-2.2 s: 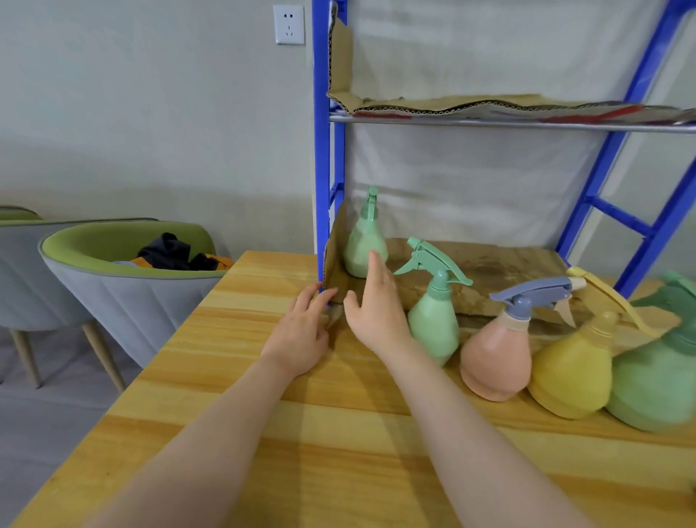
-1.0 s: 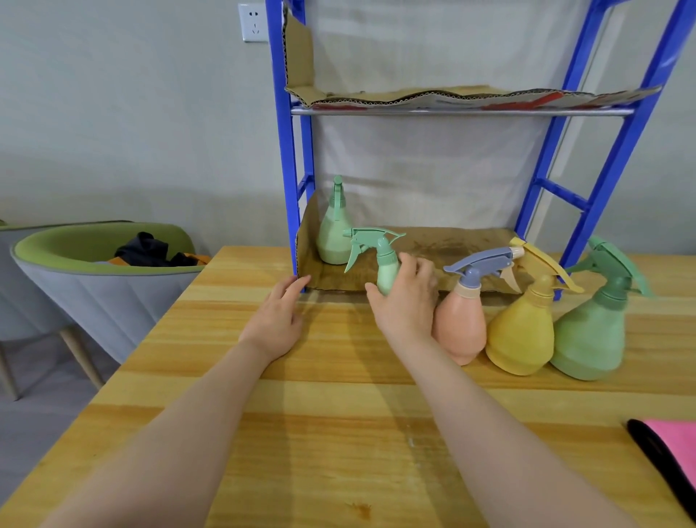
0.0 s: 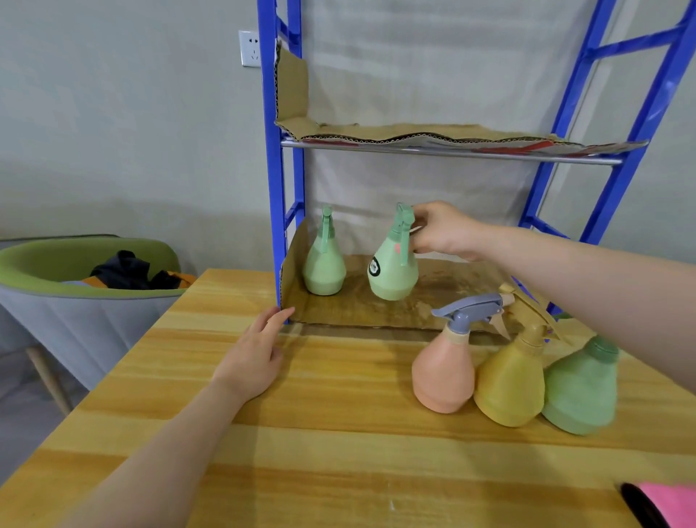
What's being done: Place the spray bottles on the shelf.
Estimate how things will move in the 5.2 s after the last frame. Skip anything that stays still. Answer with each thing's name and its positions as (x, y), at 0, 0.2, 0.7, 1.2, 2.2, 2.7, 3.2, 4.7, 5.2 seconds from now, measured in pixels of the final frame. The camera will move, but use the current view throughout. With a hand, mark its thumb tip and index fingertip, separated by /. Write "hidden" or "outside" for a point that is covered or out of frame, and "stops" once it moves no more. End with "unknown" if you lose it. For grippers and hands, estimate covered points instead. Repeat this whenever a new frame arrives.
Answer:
light green spray bottle with round sticker: (394, 259) (403, 257) (411, 256) (412, 256) (413, 265) (417, 270) (407, 273) (429, 271) (429, 271)
pink spray bottle with blue-gray trigger: (447, 359) (447, 359) (447, 359) (447, 359) (447, 359) (447, 359) (447, 359) (439, 337) (472, 275)
right hand: (403, 250)/(392, 235) (416, 246)/(405, 237) (421, 247)/(414, 237) (418, 233)/(430, 214) (420, 226)/(425, 223) (432, 244)/(446, 219) (393, 242)/(390, 221) (453, 285)/(457, 292) (495, 230)/(508, 236)

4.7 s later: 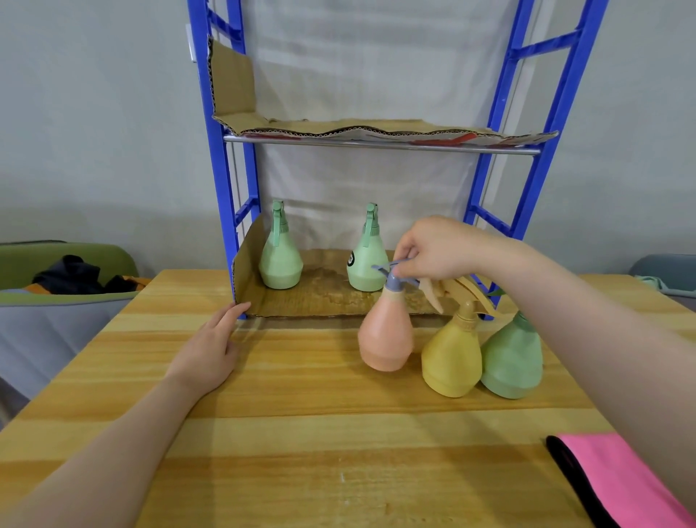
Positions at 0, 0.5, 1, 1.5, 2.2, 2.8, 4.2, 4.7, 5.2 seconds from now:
pink spray bottle with blue-gray trigger: (387, 320) (418, 261) (432, 252) stops
yellow spray bottle: (455, 345) (455, 345) (455, 345) (455, 345) (455, 345) (447, 330) (338, 191) (300, 54) (279, 79)
left hand: (230, 341)/(247, 302) (230, 341)/(251, 299) (231, 337)/(252, 302) (229, 339)/(248, 300) (230, 341)/(246, 302) (231, 343)/(246, 302) (248, 201)/(207, 163) (230, 190)/(219, 179) (235, 194)/(225, 187)
right hand: (395, 269)/(400, 276) (435, 217)/(446, 222) (444, 217)/(451, 211) (446, 218)/(454, 214) (455, 267)/(469, 252) (428, 352)/(473, 315) (327, 178)/(337, 162) (280, 23)/(297, 20) (264, 55)/(286, 54)

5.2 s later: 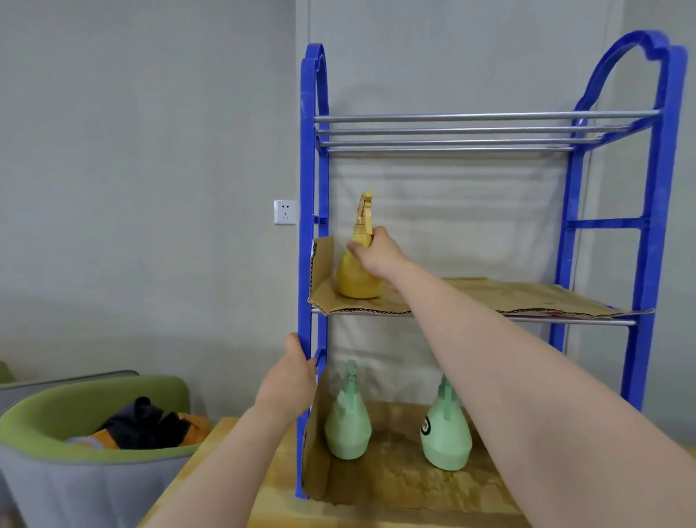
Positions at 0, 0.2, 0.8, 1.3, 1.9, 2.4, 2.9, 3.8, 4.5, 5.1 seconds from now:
green spray bottle with darker green trigger: outside outside outside outside outside outside outside (603, 250) (551, 258) (549, 258)
left hand: (312, 357)/(303, 350) (312, 358)/(302, 351) (310, 358)/(297, 349) (333, 427)/(294, 377) (341, 466)/(310, 411) (337, 468)/(309, 412) (324, 477)/(310, 412) (320, 402)/(310, 351) (302, 397)/(304, 346) (302, 394)/(303, 339)
right hand: (348, 240)/(365, 235) (341, 241)/(359, 236) (377, 268)/(402, 244) (545, 517)/(555, 461) outside outside/(603, 514) outside/(602, 510) (541, 264)/(573, 230) (523, 277)/(544, 253) (527, 275)/(560, 249)

